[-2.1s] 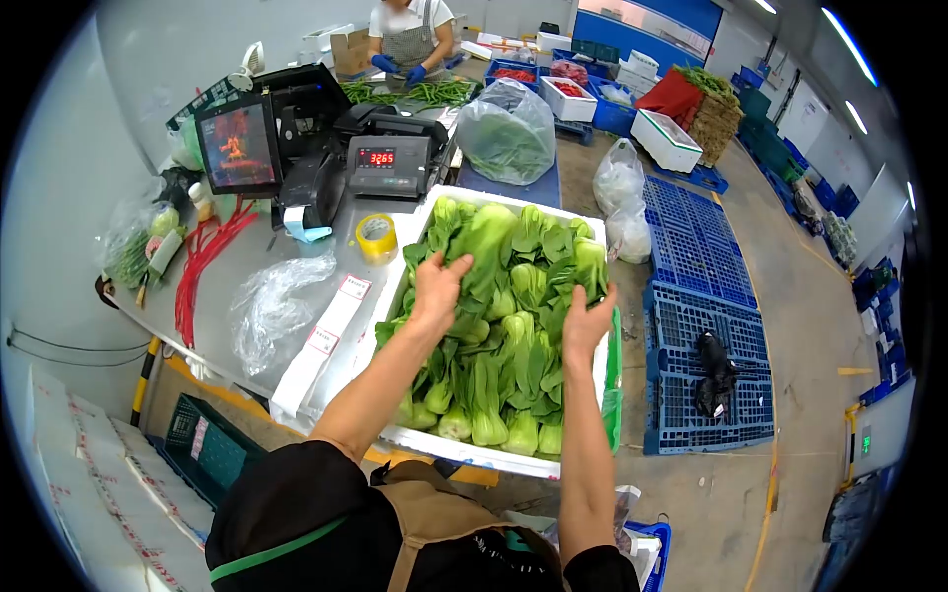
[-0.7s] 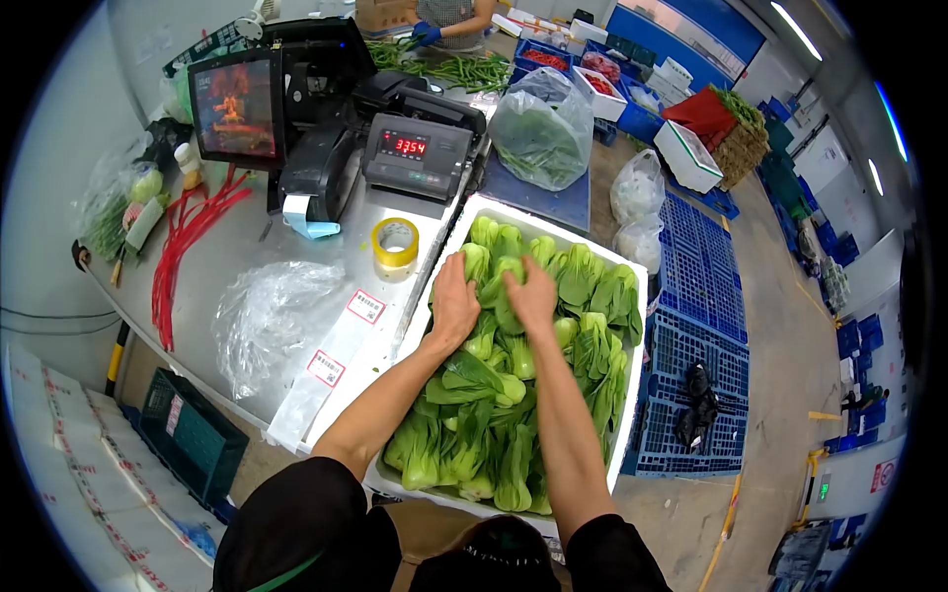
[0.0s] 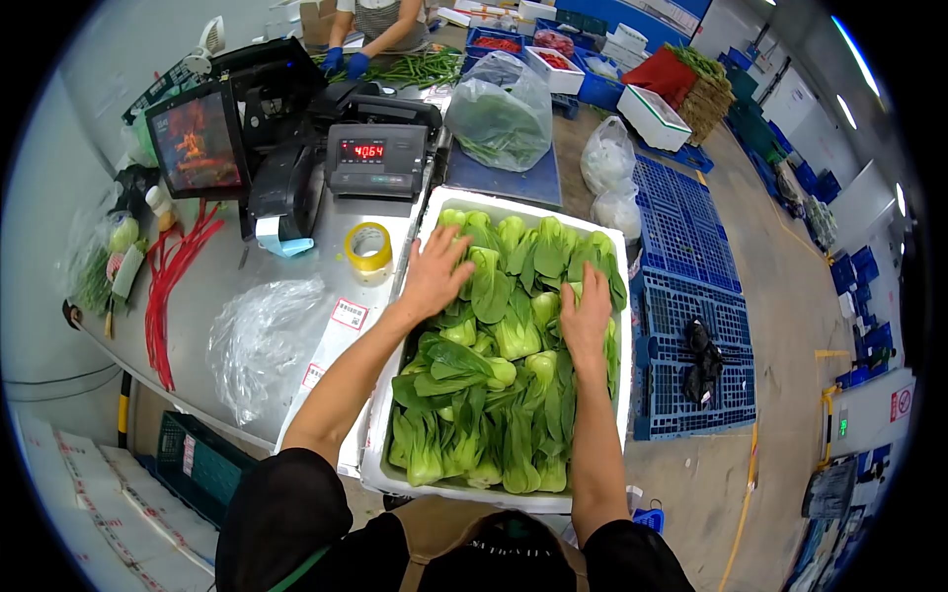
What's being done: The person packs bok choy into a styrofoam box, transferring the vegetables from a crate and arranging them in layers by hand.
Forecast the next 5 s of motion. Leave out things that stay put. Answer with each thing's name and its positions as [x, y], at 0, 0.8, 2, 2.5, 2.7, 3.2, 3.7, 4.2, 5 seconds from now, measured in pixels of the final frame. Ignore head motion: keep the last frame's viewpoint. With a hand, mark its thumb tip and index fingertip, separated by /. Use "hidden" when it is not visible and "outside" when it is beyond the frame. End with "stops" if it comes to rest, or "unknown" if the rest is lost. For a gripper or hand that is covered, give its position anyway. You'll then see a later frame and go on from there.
small leafy bok choy piece: hidden hidden hidden hidden hidden [599, 251] [595, 246] [569, 207] hidden
left hand: [468, 264]/[463, 235] [477, 293]/[480, 262] [560, 292]/[570, 277] [584, 287]/[590, 268] [586, 283]/[589, 267] [602, 248]/[594, 230] [595, 239]/[599, 233] [595, 202]/[599, 203] [604, 264]/[610, 248]
right hand: [560, 287]/[587, 261] [493, 304]/[510, 277] [574, 326]/[598, 310] [580, 330]/[606, 307] [580, 329]/[606, 308] [614, 315]/[627, 300] [600, 256]/[612, 240] [640, 263]/[645, 255] [629, 381]/[638, 370]

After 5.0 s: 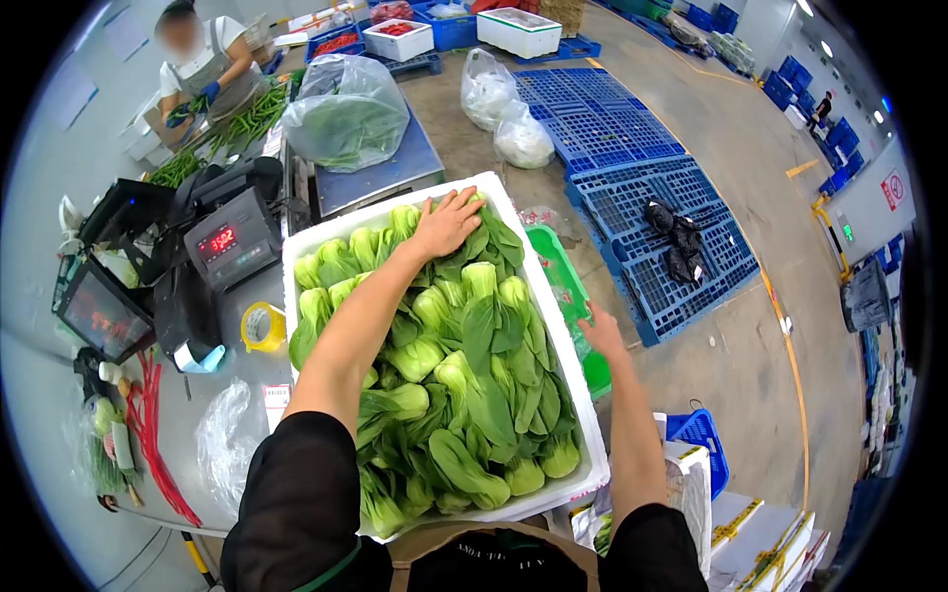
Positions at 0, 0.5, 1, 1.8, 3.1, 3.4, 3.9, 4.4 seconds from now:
bunch of bok choy: hidden hidden [623, 567] [611, 568] [695, 527] [521, 553] [446, 449] [382, 422]
left hand: [477, 222]/[480, 199] [412, 232]/[407, 231] [644, 530]/[640, 527] [606, 564]/[612, 553] [685, 559]/[699, 535] outside/[506, 560] [475, 497]/[453, 477] [466, 501]/[447, 488]
right hand: [584, 321]/[590, 303] [631, 437]/[634, 429] [609, 567]/[625, 568] [615, 573]/[625, 569] [743, 505]/[753, 489] [595, 522]/[573, 497] [380, 397]/[359, 357] [364, 415]/[359, 387]

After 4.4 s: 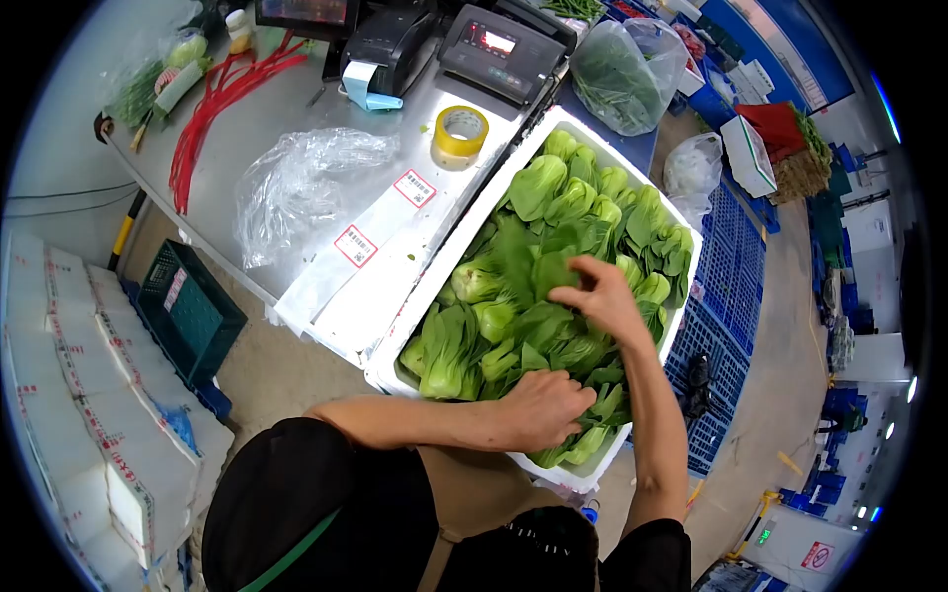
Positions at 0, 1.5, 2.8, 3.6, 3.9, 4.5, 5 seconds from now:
bunch of bok choy: [551, 311] [552, 304] [579, 351] [560, 333] stops
green bok choy head: hidden hidden hidden hidden hidden [475, 551] [449, 514]
left hand: [572, 428]/[573, 406] [524, 347]/[529, 307] [572, 334]/[583, 308] [552, 345]/[573, 332] [565, 345]/[595, 320] [630, 380]/[642, 354] [510, 573]/[516, 571]
right hand: [555, 294]/[565, 269] [530, 363]/[559, 335] [580, 393]/[617, 382] [561, 358]/[583, 333] [664, 447]/[684, 429] [482, 574]/[485, 577] [458, 533]/[457, 542]

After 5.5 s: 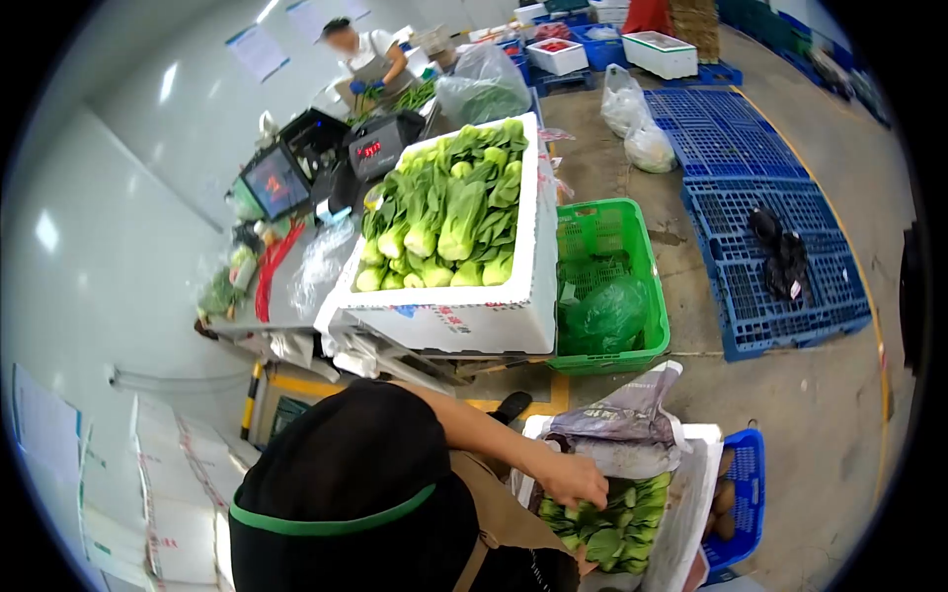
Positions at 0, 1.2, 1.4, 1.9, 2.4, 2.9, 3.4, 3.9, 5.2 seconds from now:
green bok choy head: [595, 539] [518, 182] [520, 182] [491, 174] [491, 174] [491, 174] [491, 174] hidden hidden
leafy bok choy head: hidden hidden hidden [594, 491] [594, 491] [602, 495] [656, 463] [407, 115] [419, 169]
leafy bok choy head: hidden hidden hidden [588, 514] [588, 514] [594, 518] [635, 515] [466, 136] [466, 200]
left hand: [568, 515]/[597, 508] [451, 217]/[451, 201] [454, 220]/[453, 204] [458, 212]/[459, 194] [578, 495]/[590, 486] [588, 494]/[597, 487] [629, 467]/[647, 447] [411, 137]/[398, 127] [425, 146]/[434, 134]
right hand: [596, 542]/[605, 553] [470, 175]/[479, 148] [470, 177]/[482, 149] [579, 392]/[602, 385] [576, 511]/[571, 522] [582, 506]/[578, 517] [625, 492]/[626, 490] [460, 160]/[472, 159] [478, 201]/[497, 178]

